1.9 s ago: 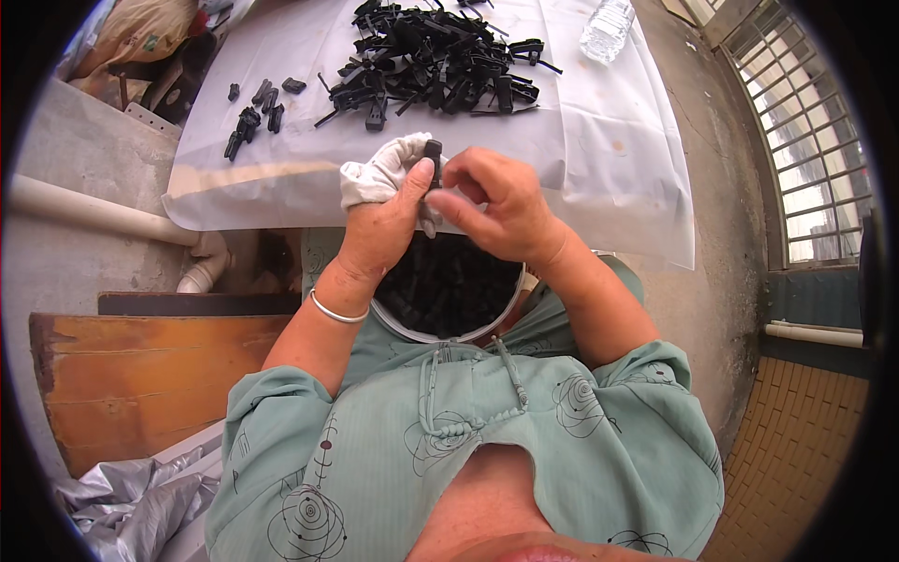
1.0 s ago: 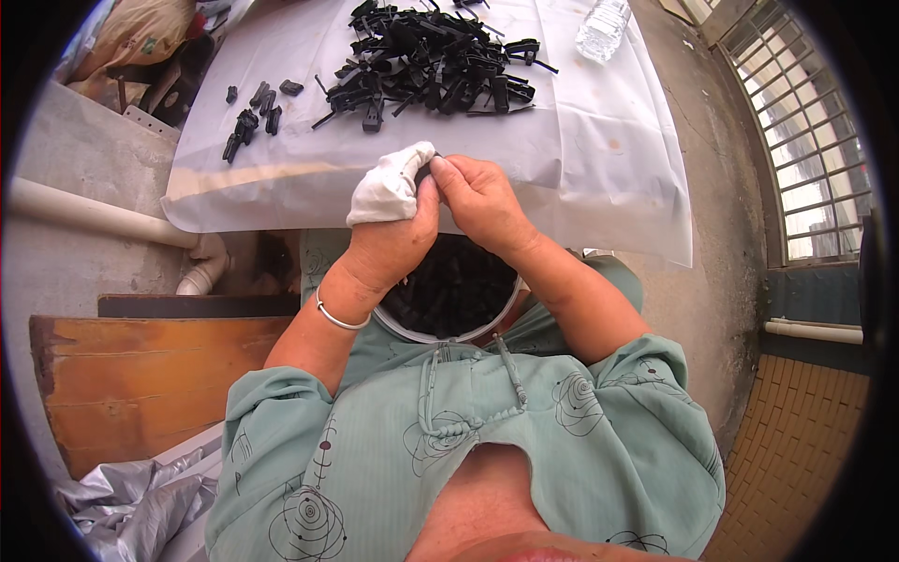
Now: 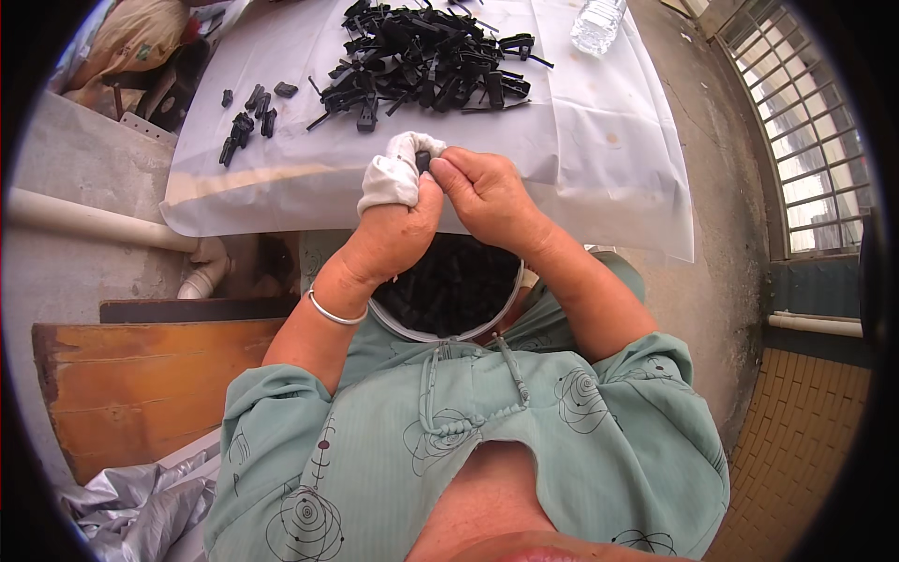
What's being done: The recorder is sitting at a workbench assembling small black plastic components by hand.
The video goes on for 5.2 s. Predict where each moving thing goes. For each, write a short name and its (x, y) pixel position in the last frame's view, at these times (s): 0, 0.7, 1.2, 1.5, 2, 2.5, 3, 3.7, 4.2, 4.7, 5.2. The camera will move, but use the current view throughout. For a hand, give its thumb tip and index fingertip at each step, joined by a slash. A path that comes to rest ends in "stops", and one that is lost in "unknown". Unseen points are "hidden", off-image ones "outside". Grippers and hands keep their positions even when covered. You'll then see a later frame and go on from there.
black plastic clip: (493, 89) (493, 89) (493, 89) (502, 105) (474, 148) (320, 260) (325, 269) (333, 283) (347, 278) (353, 246) (368, 248)
left hand: (428, 175)/(436, 147) (423, 182)/(429, 155) (296, 117)/(280, 85) (371, 140)/(373, 121) (462, 155)/(468, 123) (387, 177)/(377, 181) (325, 232)/(322, 212) (348, 252)/(330, 218) (362, 249)/(346, 215) (369, 233)/(359, 200) (378, 230)/(369, 199)
right hand: (433, 170)/(439, 181) (425, 168)/(434, 183) (518, 115)/(524, 107) (510, 121)/(517, 107) (472, 161)/(467, 148) (413, 228)/(404, 223) (330, 194)/(345, 194) (349, 237)/(362, 248) (360, 232)/(372, 263) (385, 214)/(395, 235) (379, 219)/(390, 237)

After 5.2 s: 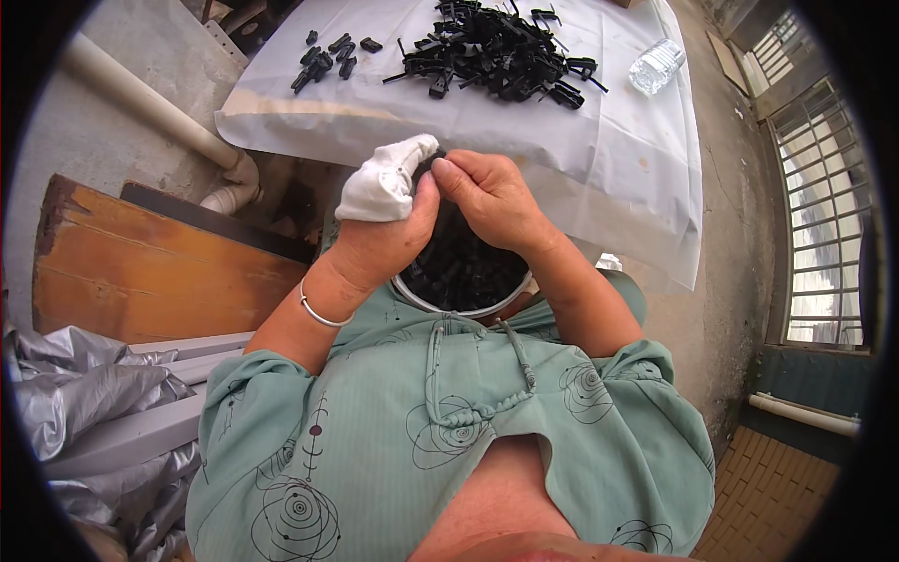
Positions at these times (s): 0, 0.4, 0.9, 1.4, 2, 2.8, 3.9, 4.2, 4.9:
small metal trimming knife: hidden (469, 163) (489, 158) hidden hidden hidden hidden (516, 144) hidden
black plastic clip: (428, 163) (421, 139) (452, 157) (455, 152) hidden hidden hidden hidden hidden
black plastic clip: (565, 96) (565, 96) (565, 96) (565, 96) (575, 112) (511, 122) (488, 119) (474, 113) (486, 123)
left hand: (427, 174)/(428, 145) (437, 150)/(429, 126) (458, 169)/(471, 145) (455, 164)/(467, 141) (362, 75)/(367, 53) (508, 132)/(509, 123) (490, 134)/(491, 110) (480, 123)/(485, 103) (486, 138)/(497, 117)
right hand: (431, 164)/(433, 187) (457, 166)/(455, 166) (464, 163)/(471, 170) (460, 154)/(467, 167) (578, 117)/(592, 118) (495, 143)/(513, 139) (498, 131)/(492, 145) (505, 148)/(503, 129) (491, 131)/(495, 148)

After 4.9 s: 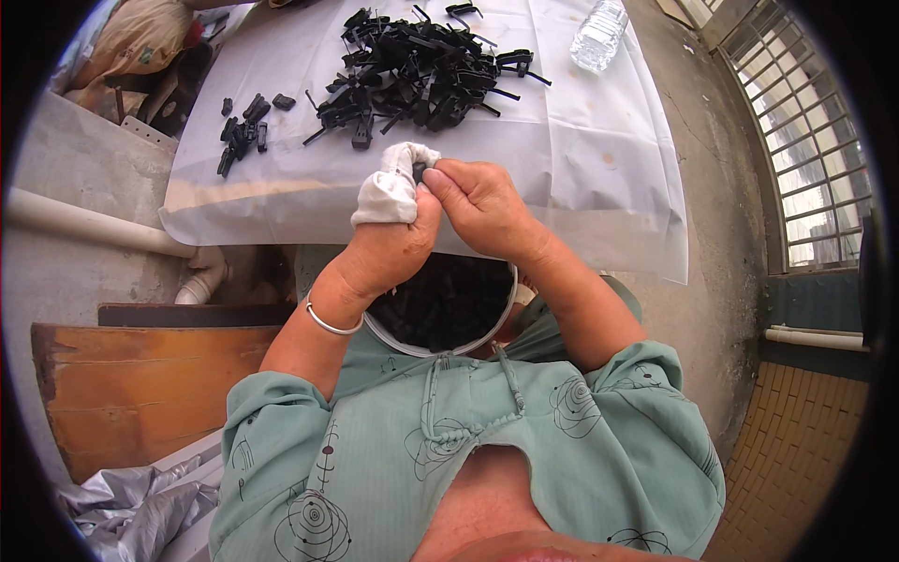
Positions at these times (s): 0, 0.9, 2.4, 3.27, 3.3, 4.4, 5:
black plastic clip: hidden (473, 178) (405, 157) (414, 167) (412, 167) hidden hidden
left hand: (425, 185)/(431, 156) (465, 166)/(472, 147) (418, 166)/(422, 137) (422, 183)/(428, 156) (419, 179)/(424, 152) (446, 175)/(450, 147) (431, 179)/(432, 149)
right hand: (428, 175)/(439, 191) (483, 146)/(483, 162) (448, 180)/(451, 167) (424, 168)/(433, 181) (425, 167)/(434, 179) (449, 146)/(460, 164) (434, 160)/(437, 183)

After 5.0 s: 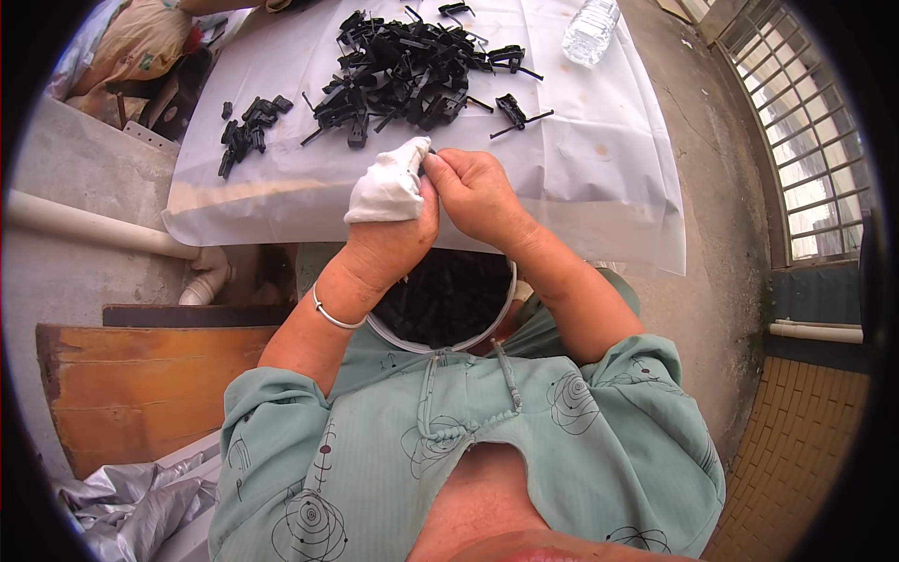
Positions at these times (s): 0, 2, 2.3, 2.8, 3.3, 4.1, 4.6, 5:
small metal trimming knife: hidden hidden (553, 114) hidden hidden (458, 164) hidden hidden
black plastic clip: (511, 111) (511, 111) (511, 111) (433, 155) (429, 152) (392, 144) (413, 161) (405, 166)
left hand: (426, 176)/(426, 146) (417, 182)/(422, 159) (309, 131)/(290, 89) (440, 155)/(435, 133) (436, 172)/(435, 145) (408, 159)/(408, 128) (425, 176)/(435, 151) (412, 181)/(421, 156)
right hand: (428, 158)/(432, 180) (416, 171)/(428, 183) (541, 115)/(545, 108) (454, 178)/(462, 172) (437, 157)/(448, 173) (447, 170)/(449, 161) (438, 160)/(449, 170) (416, 165)/(430, 180)

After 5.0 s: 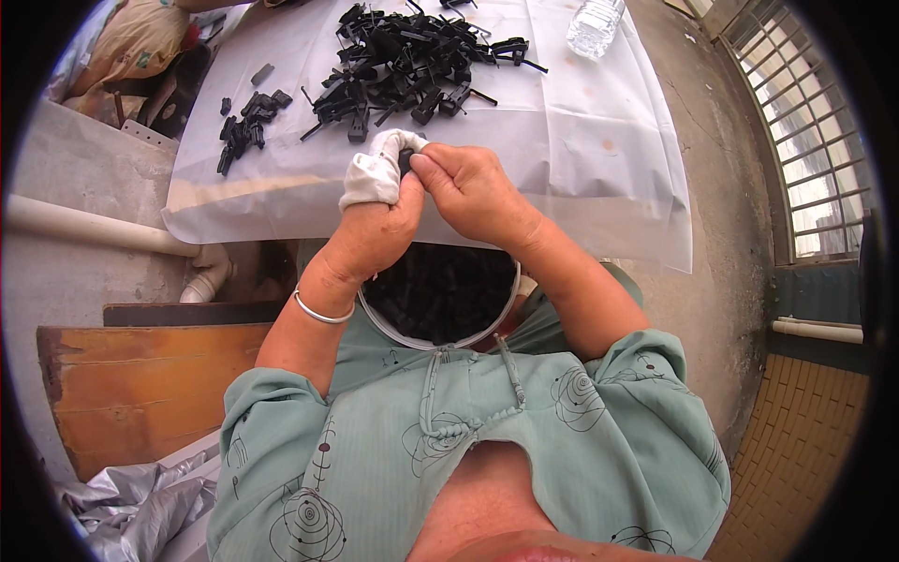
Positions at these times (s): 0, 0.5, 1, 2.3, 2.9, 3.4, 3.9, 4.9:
black plastic clip: (454, 101) (420, 130) (401, 132) (424, 156) (390, 143) (405, 157) hidden hidden
black plastic clip: hidden hidden hidden hidden hidden (428, 106) (428, 106) (421, 154)
left hand: (414, 175)/(423, 150) (375, 139)/(368, 132) (382, 135)/(394, 117) (431, 174)/(428, 148) (399, 150)/(401, 126) (418, 173)/(427, 150) (322, 125)/(305, 80) (426, 172)/(428, 150)
right hand: (418, 159)/(433, 174) (451, 159)/(457, 151) (430, 169)/(437, 160) (432, 162)/(446, 180) (441, 174)/(438, 160) (426, 168)/(438, 177) (461, 112)/(476, 112) (432, 152)/(445, 171)

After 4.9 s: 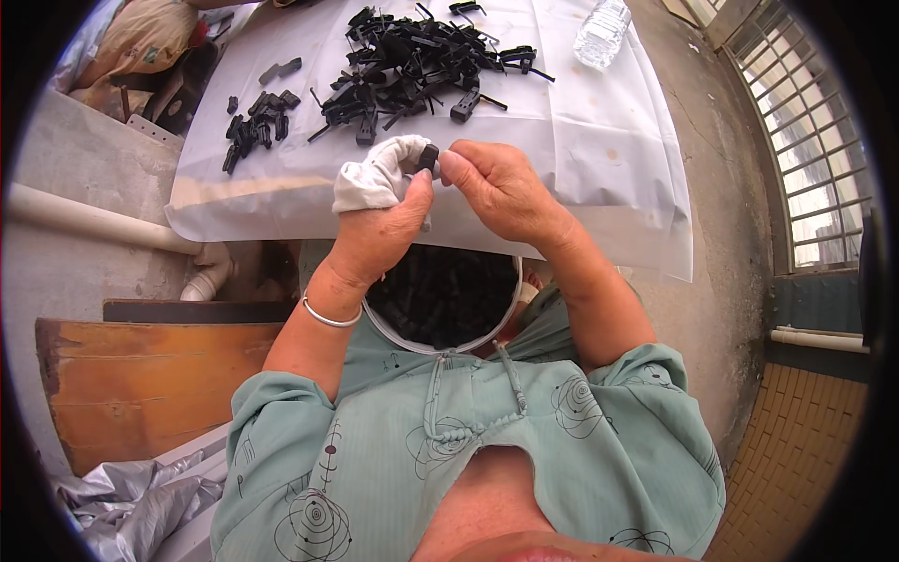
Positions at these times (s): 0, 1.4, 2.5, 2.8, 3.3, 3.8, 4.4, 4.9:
black plastic clip: (427, 159) (413, 169) (342, 158) (321, 156) (365, 151) (306, 115) (289, 98) (289, 98)
black plastic clip: (465, 105) (465, 105) (465, 111) (467, 117) (462, 115) (433, 138) (399, 166) (415, 161)
left hand: (432, 177)/(434, 155) (417, 185)/(434, 161) (346, 153)/(370, 125) (325, 154)/(348, 124) (373, 167)/(384, 137) (326, 130)/(320, 91) (405, 161)/(395, 134) (410, 170)/(411, 140)
right hand: (439, 157)/(450, 176) (439, 170)/(450, 182) (465, 107)/(471, 103) (483, 117)/(473, 101) (386, 164)/(397, 184) (434, 142)/(438, 136) (418, 151)/(423, 154) (411, 150)/(427, 164)

